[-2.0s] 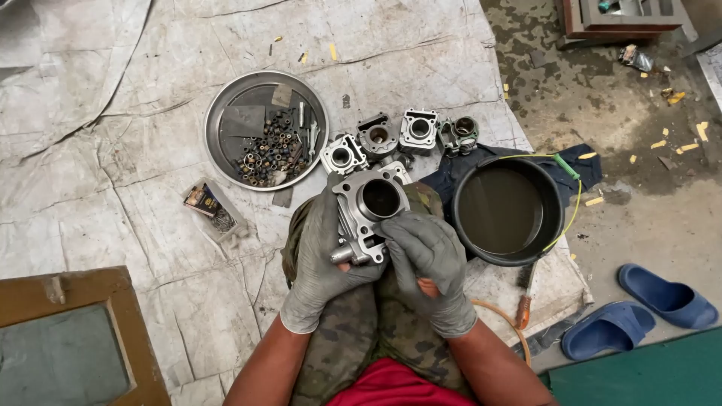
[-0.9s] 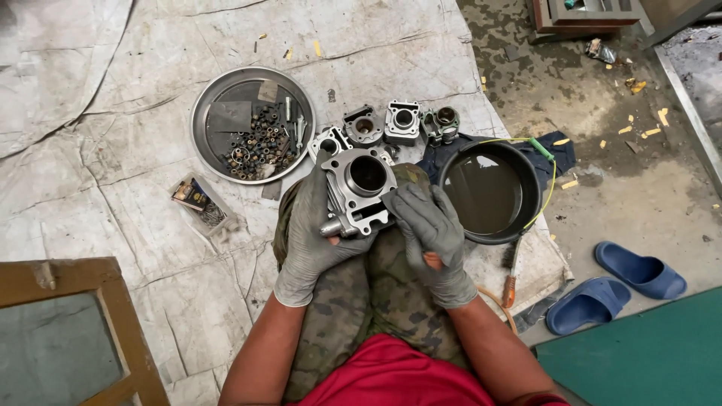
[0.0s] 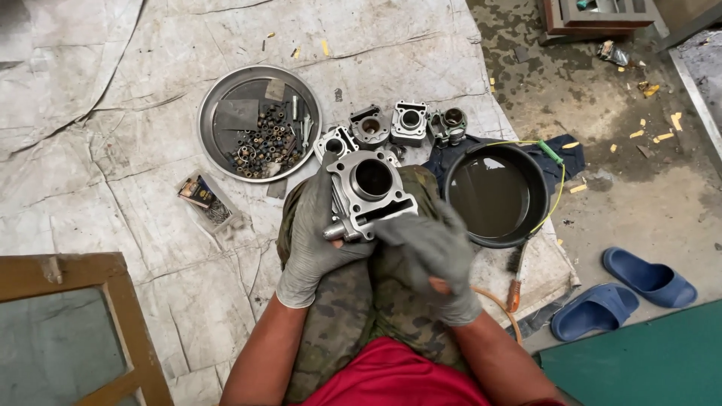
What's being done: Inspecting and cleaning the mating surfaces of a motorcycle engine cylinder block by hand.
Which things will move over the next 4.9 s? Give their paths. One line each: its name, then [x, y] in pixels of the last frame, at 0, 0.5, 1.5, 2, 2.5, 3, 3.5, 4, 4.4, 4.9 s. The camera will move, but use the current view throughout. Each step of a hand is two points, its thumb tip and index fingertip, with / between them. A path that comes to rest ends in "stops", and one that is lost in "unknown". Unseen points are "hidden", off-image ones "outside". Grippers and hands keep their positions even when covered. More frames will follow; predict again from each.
small dark gray sandpaper piece: [385, 229] [396, 218] [399, 207] [400, 204] [404, 181] [395, 170] [386, 158] [394, 160] [394, 157] [400, 169]
right hand: [396, 243]/[390, 216] [413, 231]/[405, 216] [389, 235]/[397, 187] [399, 237]/[397, 195] [396, 232]/[394, 184] [398, 221]/[397, 189] [393, 183]/[384, 165] [383, 222]/[385, 168] [367, 237]/[384, 160] [391, 223]/[396, 180]

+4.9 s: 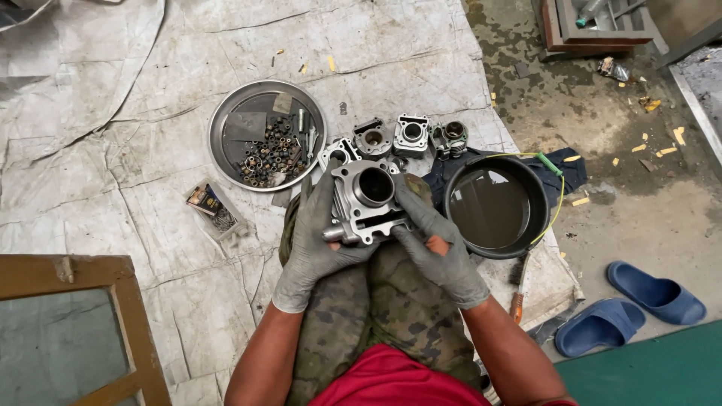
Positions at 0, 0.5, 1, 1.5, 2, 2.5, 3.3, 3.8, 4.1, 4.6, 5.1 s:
small dark gray sandpaper piece: [395, 175] [400, 186] [406, 197] [407, 194] [403, 200] [397, 189] [399, 184] [399, 180] [401, 189] [404, 203] [391, 162]
left hand: [379, 248]/[337, 159] [382, 250]/[337, 165] [377, 265]/[344, 172] [377, 259]/[344, 169] [371, 263]/[344, 168] [374, 259]/[344, 171] [373, 258]/[346, 175] [370, 254]/[350, 179] [373, 258]/[343, 168] [372, 256]/[342, 169] [372, 253]/[342, 174]
right hand: [387, 228]/[391, 187] [391, 223]/[393, 191] [393, 251]/[405, 217] [411, 219]/[410, 198] [382, 243]/[392, 196] [380, 230]/[389, 181] [429, 202]/[424, 183] [410, 207]/[398, 177] [386, 225]/[392, 209] [388, 246]/[394, 206] [384, 203]/[382, 162]

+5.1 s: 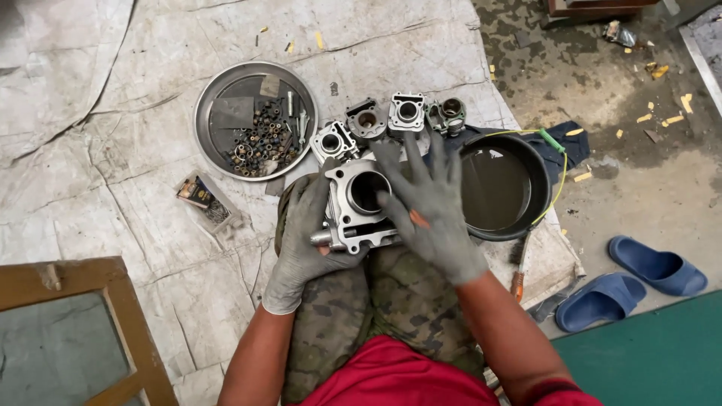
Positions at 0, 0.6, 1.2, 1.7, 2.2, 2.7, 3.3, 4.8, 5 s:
small dark gray sandpaper piece: [384, 152] [381, 151] [379, 150] [379, 150] [399, 191] [394, 218] [383, 158] [387, 153] [396, 206]
right hand: [378, 197]/[375, 153] [386, 226]/[384, 186] [381, 197]/[373, 157] [380, 195]/[373, 154] [385, 244]/[388, 196] [383, 264]/[394, 213] [379, 208]/[372, 165] [377, 208]/[382, 156] [384, 252]/[388, 197]

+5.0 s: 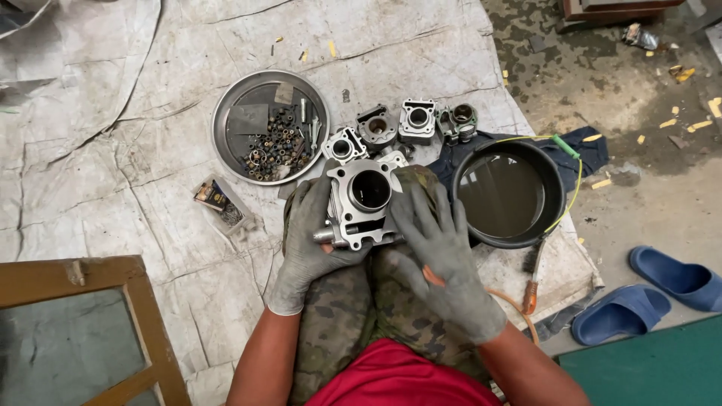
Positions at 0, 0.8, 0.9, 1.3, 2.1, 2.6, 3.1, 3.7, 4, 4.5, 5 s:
small dark gray sandpaper piece: [398, 211] [382, 161] [400, 187] [393, 176] [379, 153] [389, 166] [408, 197] [409, 180] [418, 196] hidden hidden
right hand: [385, 256]/[390, 201] [378, 212]/[374, 164] [390, 242]/[389, 192] [381, 241]/[390, 192] [374, 193]/[370, 151] [372, 217]/[379, 166] [434, 209]/[425, 209] [400, 223]/[402, 185] [425, 202]/[423, 192] [397, 223]/[380, 210] [390, 240]/[371, 219]

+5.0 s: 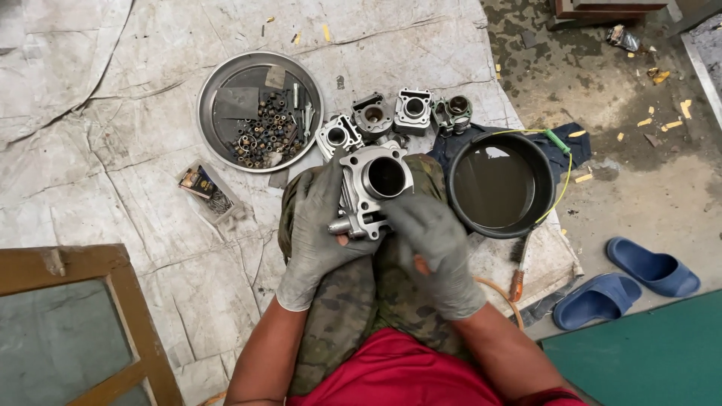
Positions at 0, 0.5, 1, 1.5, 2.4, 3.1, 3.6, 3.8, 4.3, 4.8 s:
small dark gray sandpaper piece: hidden hidden [379, 212] [403, 204] [399, 207] [400, 205] [424, 191] [424, 187] [425, 178] [419, 156]
left hand: [372, 243]/[340, 155] [377, 241]/[339, 154] [380, 241]/[342, 153] [375, 241]/[340, 150] [374, 248]/[340, 155] [374, 242]/[338, 151] [374, 237]/[338, 151] [377, 243]/[346, 157] [334, 221]/[338, 132] [351, 202]/[345, 157]
right hand: [401, 229]/[384, 206] [401, 208]/[396, 195] [393, 227]/[378, 210] [422, 220]/[401, 202] [415, 226]/[397, 205] [418, 225]/[399, 206] [439, 212]/[417, 192] [453, 208]/[444, 198] [435, 187]/[430, 177] [441, 155]/[441, 146]

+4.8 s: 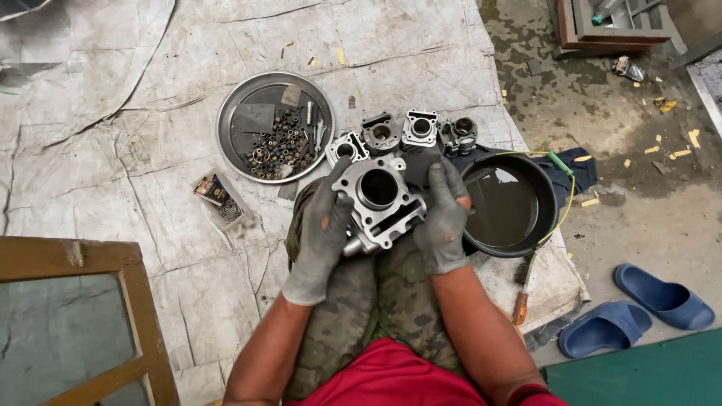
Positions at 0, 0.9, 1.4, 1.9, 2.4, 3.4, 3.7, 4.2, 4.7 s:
small dark gray sandpaper piece: [420, 168] [460, 150] [415, 210] [368, 240] [414, 223] [378, 242] [398, 230] [402, 225] [408, 224]
left hand: [351, 204]/[349, 164] [405, 253]/[342, 159] [403, 245]/[345, 168] [396, 234]/[339, 173] [405, 240]/[340, 168] [398, 241]/[339, 173] [398, 240]/[339, 167] [400, 241]/[338, 167] [406, 239]/[338, 169]
right hand: [441, 168]/[441, 159] [468, 159]/[461, 146] [426, 266]/[403, 218] [390, 265]/[362, 244] [425, 255]/[405, 227] [398, 269]/[380, 243] [404, 260]/[385, 233] [402, 252]/[392, 229] [415, 252]/[402, 228]

